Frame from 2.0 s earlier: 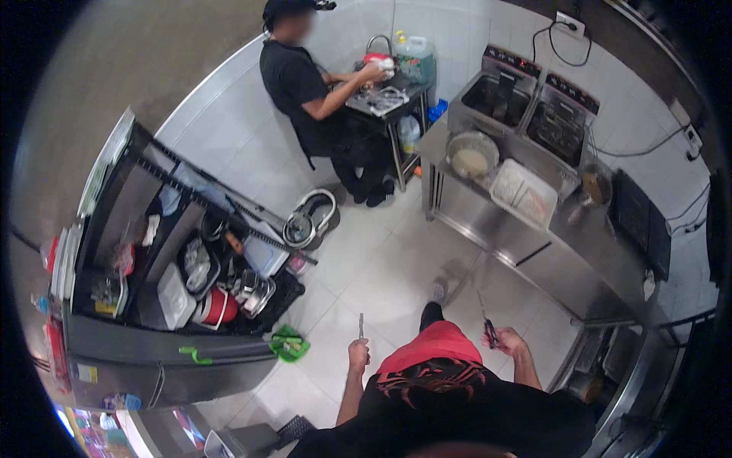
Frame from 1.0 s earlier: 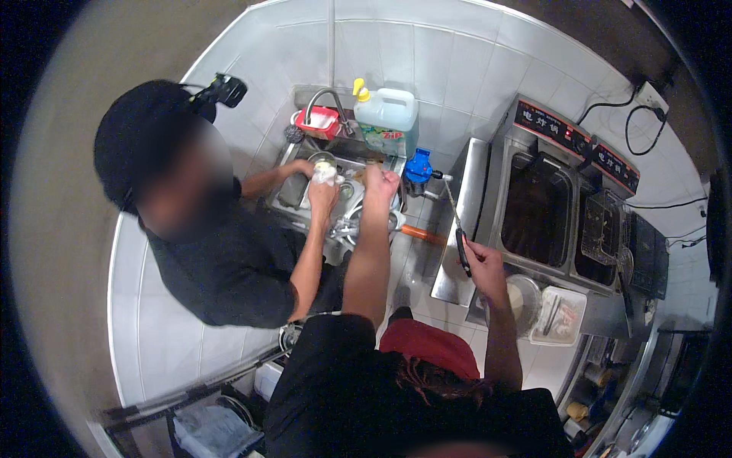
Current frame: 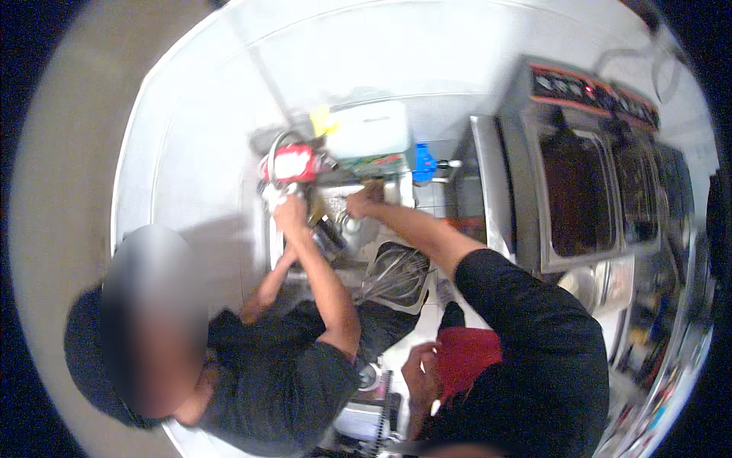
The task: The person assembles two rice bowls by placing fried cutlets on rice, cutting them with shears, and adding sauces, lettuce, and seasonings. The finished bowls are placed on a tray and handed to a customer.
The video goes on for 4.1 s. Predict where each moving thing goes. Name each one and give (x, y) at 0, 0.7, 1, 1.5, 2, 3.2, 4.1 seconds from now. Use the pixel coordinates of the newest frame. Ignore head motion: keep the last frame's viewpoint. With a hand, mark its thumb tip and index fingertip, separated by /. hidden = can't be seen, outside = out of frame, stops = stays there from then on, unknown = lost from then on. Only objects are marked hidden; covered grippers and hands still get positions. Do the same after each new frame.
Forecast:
left hand: (427, 349)/(433, 340) (617, 371)/(603, 379) (640, 406)/(636, 399) (655, 400)/(657, 399) unknown
right hand: (348, 210)/(358, 205) (647, 379)/(650, 361) (635, 440)/(636, 431) (576, 435)/(569, 435) (605, 434)/(601, 432) unknown

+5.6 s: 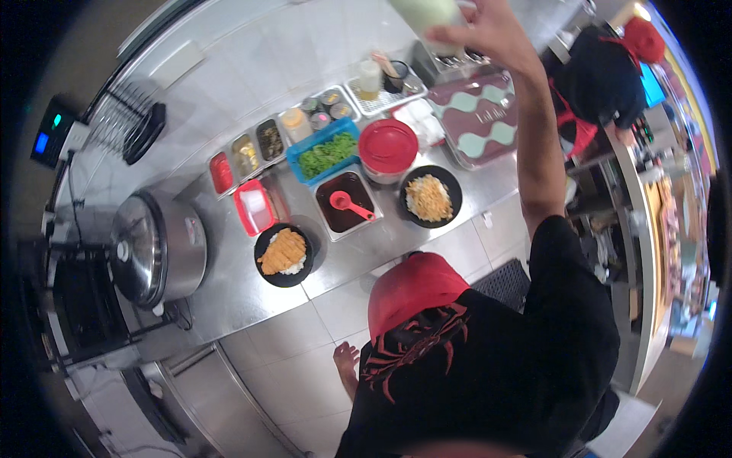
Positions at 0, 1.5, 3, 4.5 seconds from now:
white mayonnaise squeeze bottle: (427, 14) (527, 160) (488, 188) (455, 179)
left hand: (343, 340)/(344, 341) (447, 213)/(441, 211) (371, 329)/(372, 333) (365, 330)/(367, 332)
right hand: (433, 37)/(434, 6) (509, 170)/(520, 148) (482, 195)/(485, 185) (452, 185)/(456, 173)

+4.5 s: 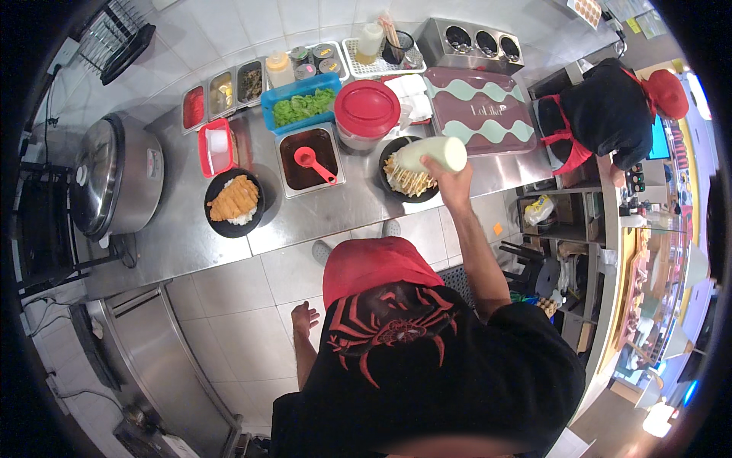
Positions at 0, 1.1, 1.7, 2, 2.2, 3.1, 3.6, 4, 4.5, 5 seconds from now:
black rice bowl with chopped fried pieces: (409, 172) (409, 172) (409, 172) (409, 172) (409, 172) (436, 107) (176, 169) (168, 203) (176, 202) (179, 192)
white mayonnaise squeeze bottle: (430, 155) (491, 158) outside (244, 27) (252, 34) (266, 47) stops
left hand: (306, 301)/(308, 303) (464, 214)/(445, 198) outside (260, 18)/(236, 20) (266, 30)/(249, 31) (254, 122)/(295, 111) (144, 198)/(160, 179) (139, 236)/(151, 215) (148, 236)/(159, 216) (148, 222)/(162, 203)
right hand: (426, 160)/(434, 148) (507, 154)/(489, 149) (480, 97)/(447, 89) (486, 153)/(488, 153) (441, 188)/(446, 190) (469, 133)/(470, 113) (195, 111)/(202, 111) (234, 96)/(241, 90) (239, 78)/(241, 76) (240, 77)/(244, 74)

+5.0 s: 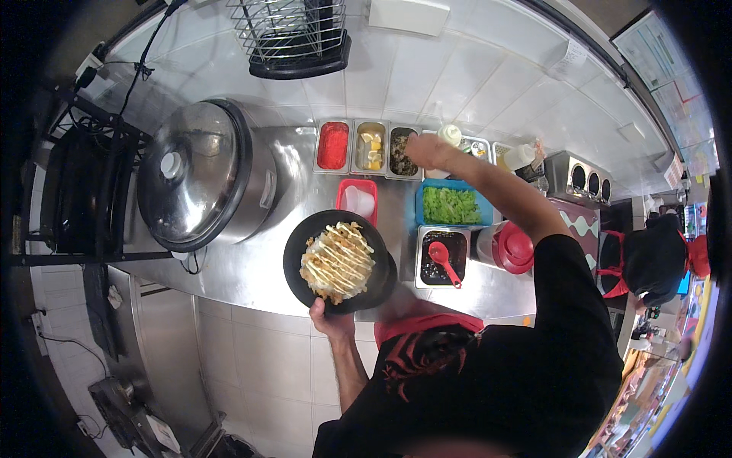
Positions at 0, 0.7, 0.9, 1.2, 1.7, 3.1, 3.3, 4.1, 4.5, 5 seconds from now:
black rice bowl with chopped fried pieces: (336, 261) (347, 242) (352, 214) (374, 181) (340, 203) (342, 190) (342, 200) (338, 198) (361, 171) (334, 188)
small metal garnish tongs: (404, 156) (404, 156) (416, 144) (409, 174) (410, 153) (408, 143) (406, 148) (411, 143) (410, 139) (403, 160)
left hand: (316, 300)/(318, 269) (330, 277)/(335, 253) (338, 248)/(346, 230) (363, 209)/(365, 191) (326, 231)/(331, 212) (332, 215)/(335, 199) (326, 228)/(329, 212) (329, 229)/(327, 209) (355, 198)/(353, 178) (330, 216)/(325, 199)
right hand: (418, 156)/(419, 152) (419, 163)/(419, 163) (433, 148)/(433, 147) (441, 174)/(439, 166) (426, 158)/(428, 157) (421, 146)/(422, 143) (421, 151)/(419, 148) (427, 149)/(427, 147) (434, 143)/(440, 142) (415, 166)/(415, 165)

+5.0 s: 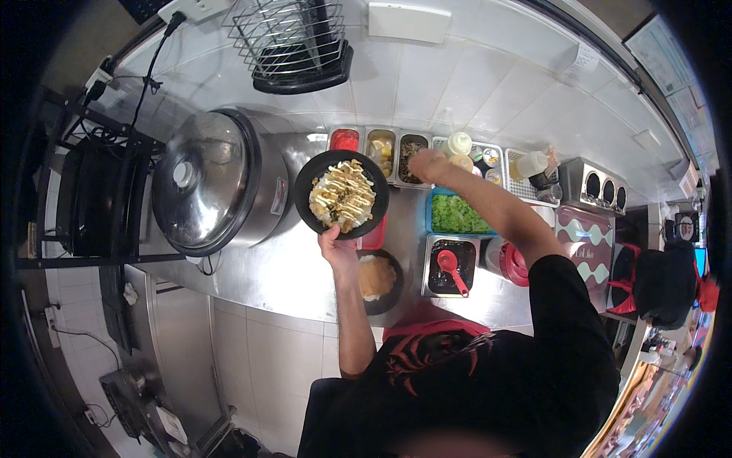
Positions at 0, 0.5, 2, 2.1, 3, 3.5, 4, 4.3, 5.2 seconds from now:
black rice bowl with chopped fried pieces: (341, 195) (349, 191) (356, 183) (355, 184) (314, 220) (324, 218) (351, 208) (313, 235) (294, 287)
small metal garnish tongs: (411, 167) (418, 140) (389, 154) (392, 151) (380, 148) (394, 136) (371, 177) (409, 147) (410, 157)
lemon wedge: hidden hidden hidden hidden hidden (370, 139) (328, 185) (290, 213) (274, 281)
left hand: (333, 225)/(330, 207) (340, 224)/(336, 203) (345, 218)/(342, 195) (343, 218)/(341, 195) (305, 257)/(302, 235) (307, 253)/(309, 230) (328, 239)/(334, 214) (286, 265)/(294, 245) (297, 326)/(314, 315)
right hand: (423, 173)/(422, 172) (434, 142)/(435, 139) (414, 164)/(413, 159) (416, 161)/(416, 156) (392, 154)/(391, 150) (401, 145)/(403, 145) (382, 186)/(383, 180) (412, 159)/(424, 164) (441, 249)/(450, 244)

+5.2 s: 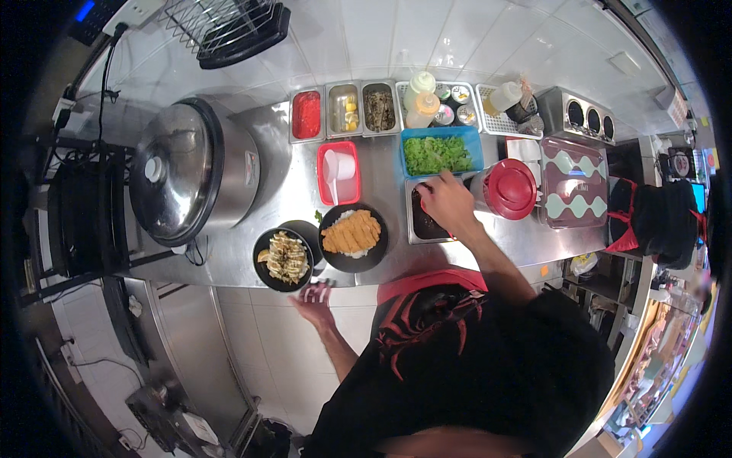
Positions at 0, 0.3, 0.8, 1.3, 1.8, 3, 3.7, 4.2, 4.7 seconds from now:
black rice bowl with breaded cutlet: (352, 237) (356, 237) (367, 265) (398, 267) (437, 252) (432, 229) (432, 232) (390, 250) (416, 238)
red plastic ladle: (436, 213) (438, 213) (440, 226) (452, 239) (446, 240) (447, 223) (465, 213) (442, 222) (450, 237)
left hand: (290, 297)/(306, 283) (351, 269)/(349, 260) (359, 294)/(355, 282) (377, 289)/(376, 274) (405, 268)/(407, 255) (399, 250)/(403, 238) (397, 252)/(401, 240) (361, 276)/(365, 264) (385, 261)/(389, 247)
right hand: (419, 191)/(428, 184) (448, 225)/(456, 219) (457, 233)/(454, 231) (478, 247)/(473, 252) (470, 245)/(468, 240) (474, 230)/(472, 226) (487, 230)/(485, 224) (457, 224)/(456, 221) (474, 245)/(472, 240)

